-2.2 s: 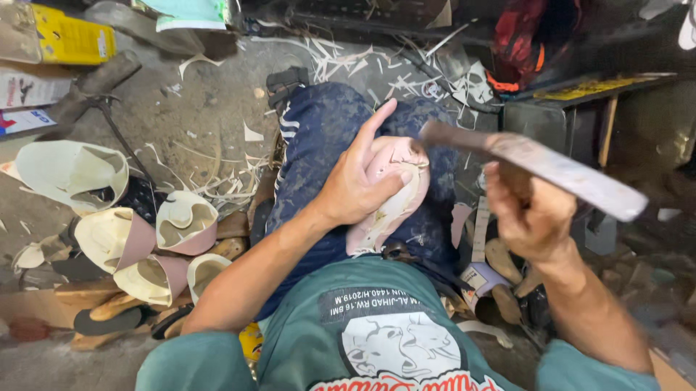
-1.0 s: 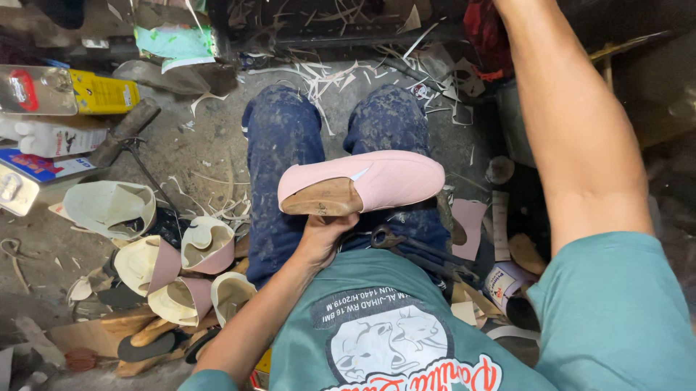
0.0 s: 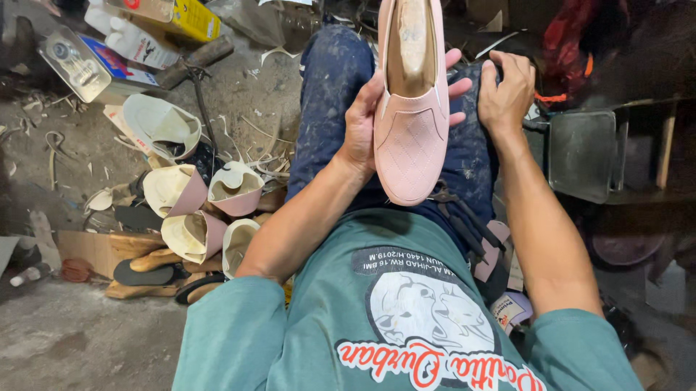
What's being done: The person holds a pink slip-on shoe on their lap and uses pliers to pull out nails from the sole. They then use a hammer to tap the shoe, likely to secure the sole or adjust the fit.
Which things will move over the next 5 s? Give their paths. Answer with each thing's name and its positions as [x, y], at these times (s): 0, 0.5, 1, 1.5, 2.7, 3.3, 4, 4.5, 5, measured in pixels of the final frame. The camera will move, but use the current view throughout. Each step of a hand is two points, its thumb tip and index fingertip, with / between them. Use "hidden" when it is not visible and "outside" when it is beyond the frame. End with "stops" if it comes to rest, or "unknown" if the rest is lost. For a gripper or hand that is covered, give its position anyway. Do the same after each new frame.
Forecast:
pink slip-on shoe on a wooden last: [411, 100] [419, 122] [422, 105] [431, 103] [433, 101] [437, 98] [432, 91] [441, 94] [457, 99]
dark metal lasting pliers: [462, 220] [462, 220] [487, 217] [484, 144] [493, 162] [490, 149] [502, 147] [496, 143] [510, 132]
left hand: [380, 75]/[438, 48] [376, 102]/[428, 117] [419, 86]/[411, 48] [428, 109]/[450, 60] [444, 84]/[447, 44] [426, 67]/[422, 61] [418, 58]/[417, 52] [429, 65]/[429, 67] [459, 106]/[464, 82]
right hand: [491, 64]/[491, 54] [483, 129]/[484, 127] [495, 221]/[474, 210] [483, 173]/[468, 169] [501, 200]/[499, 203] [497, 183]/[494, 192] [506, 182]/[512, 198] [499, 174]/[502, 190] [517, 168]/[519, 193]

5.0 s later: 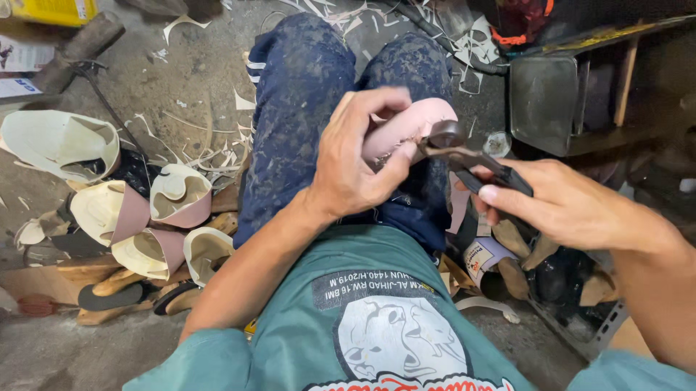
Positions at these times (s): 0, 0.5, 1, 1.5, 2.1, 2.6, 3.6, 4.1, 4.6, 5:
pink slip-on shoe on a wooden last: [402, 133] [416, 136] [401, 125] [412, 146] [402, 142] [394, 141] [384, 149] [379, 142] [383, 134] [381, 144]
dark metal lasting pliers: [470, 161] [476, 186] [462, 171] [488, 196] [487, 190] [463, 193] [431, 202] [417, 233] stops
left hand: [406, 142]/[408, 110] [426, 156]/[436, 104] [414, 146]/[425, 92] [427, 157]/[448, 119] [428, 150]/[443, 116] [420, 148]/[436, 113] [401, 164]/[422, 133] [405, 156]/[410, 122] [424, 144]/[416, 82] [430, 149]/[419, 81]
right hand: [482, 190]/[485, 213] [483, 207]/[492, 228] [454, 187]/[453, 199] [504, 225]/[494, 193] [532, 229]/[512, 176] [483, 228]/[481, 196] [425, 217]/[431, 226] [485, 134]/[482, 92] unknown

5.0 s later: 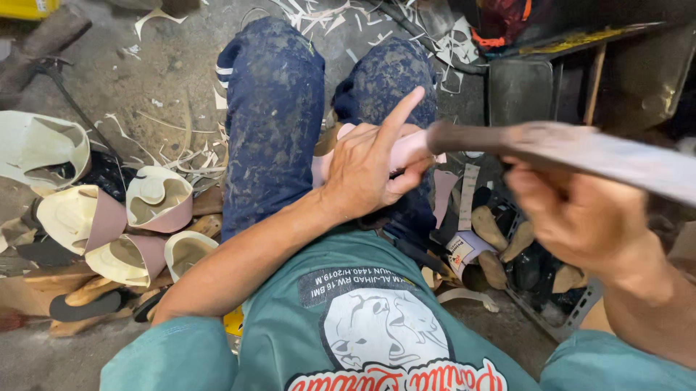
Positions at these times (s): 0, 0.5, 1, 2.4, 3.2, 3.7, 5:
pink slip-on shoe on a wooden last: [375, 154] [378, 156] [367, 111] [341, 140] [351, 144] [355, 140] [364, 153]
cobbler's hammer with wooden handle: [555, 152] [518, 141] [478, 115] [539, 159] [465, 169] [485, 168] [557, 190]
left hand: [422, 159]/[414, 94] [420, 161]/[405, 93] [380, 96]/[345, 22] [420, 135]/[413, 89] [421, 157]/[406, 84] [418, 155]/[400, 82] [433, 167]/[417, 130]
right hand: [522, 170]/[514, 156] [503, 153]/[503, 158] [447, 139]/[449, 126] [497, 161]/[505, 157] [445, 162]/[453, 172] [490, 181]/[488, 173] [525, 192]/[515, 181]

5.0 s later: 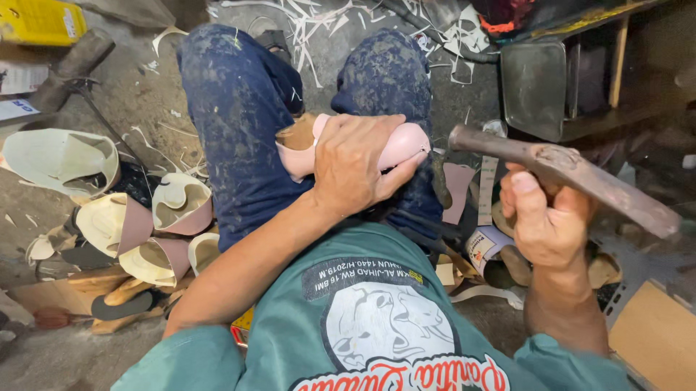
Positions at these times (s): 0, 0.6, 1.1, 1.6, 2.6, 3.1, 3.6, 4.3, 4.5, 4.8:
pink slip-on shoe on a wooden last: [353, 147] [352, 158] [330, 125] [318, 125] [313, 143] [333, 125] [303, 139] [305, 109] [339, 115] [355, 119]
cobbler's hammer with wooden handle: [555, 172] [551, 133] hidden hidden hidden hidden hidden hidden hidden hidden
dark metal lasting pliers: [419, 239] [419, 239] [419, 239] [419, 239] [419, 239] [416, 220] [378, 197] [388, 140] [431, 159] [438, 195]
left hand: [423, 156]/[404, 120] [428, 168]/[401, 127] [356, 186]/[355, 171] [278, 137]/[329, 88] [257, 132]/[332, 101] [342, 119]/[321, 67] [291, 188]/[302, 90] [281, 140]/[306, 70] [339, 173]/[350, 97] [354, 170]/[367, 111]
right hand: [521, 177]/[511, 166] [512, 133]/[512, 119] unknown

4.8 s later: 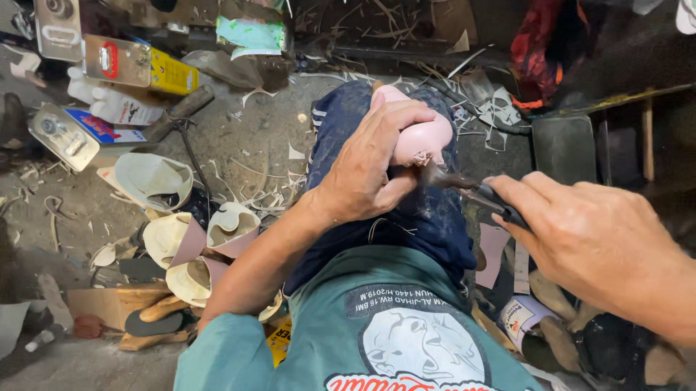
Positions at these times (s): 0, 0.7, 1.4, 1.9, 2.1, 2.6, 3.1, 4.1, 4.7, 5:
pink slip-on shoe on a wooden last: [413, 128] [384, 107] [403, 116] [400, 105] [402, 102] [413, 148] [424, 125] [417, 130] [419, 144] [413, 136]
dark metal lasting pliers: [474, 191] [424, 159] [465, 177] [453, 167] [450, 168] [480, 234] [490, 197] [493, 209] [496, 227] [490, 217]
left hand: [408, 168]/[425, 115] [378, 120]/[382, 72] [401, 155]/[415, 103] [398, 141]/[415, 85] [400, 143]/[414, 82] [416, 196]/[443, 167] [431, 162]/[453, 117] [425, 180]/[435, 124] [430, 197]/[456, 156] [425, 190]/[442, 141]
right hand: [505, 223]/[497, 180] [433, 190]/[413, 153] [480, 211]/[470, 205] [453, 183]/[451, 187] [445, 183]/[449, 197] [470, 238]/[464, 224] [492, 217]/[495, 194] [504, 216]/[484, 187] [515, 249]/[507, 213] [509, 223]/[499, 209]

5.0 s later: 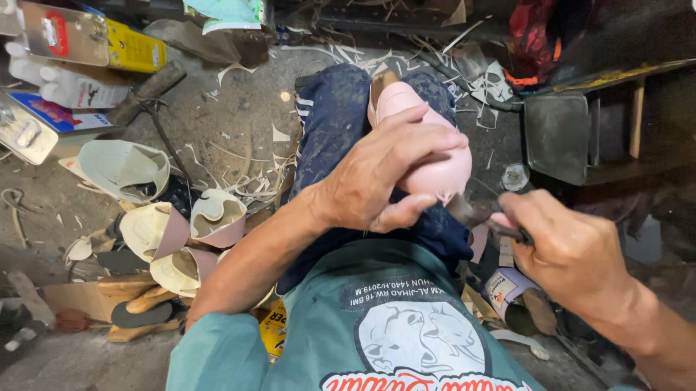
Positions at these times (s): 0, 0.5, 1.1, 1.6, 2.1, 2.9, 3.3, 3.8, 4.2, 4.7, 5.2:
pink slip-on shoe on a wooden last: [420, 141] [401, 158] [406, 152] [403, 174] [411, 159] [425, 140] [425, 111] [424, 126] [423, 129] [417, 112] [408, 117]
dark metal lasting pliers: [492, 219] [474, 264] [479, 251] [462, 271] [475, 266] [461, 192] [443, 158] [444, 174] [419, 196] [428, 240] [428, 240]
left hand: [432, 203]/[453, 151] [405, 254]/[422, 187] [431, 236]/[434, 151] [407, 248]/[428, 236] [411, 238]/[456, 207] [432, 176]/[447, 130] [424, 134]/[436, 88] [424, 156]/[434, 110] [420, 178]/[428, 127] [440, 133]/[430, 35] [427, 116]/[428, 54]
right hand: [511, 227]/[502, 212] [471, 247]/[474, 239] [481, 233]/[480, 228] [453, 259]/[454, 248] [470, 246]/[471, 239] [474, 199]/[480, 184] [457, 162]/[457, 154] [455, 191]/[446, 170] [416, 209]/[430, 212] [488, 169]/[483, 134] unknown

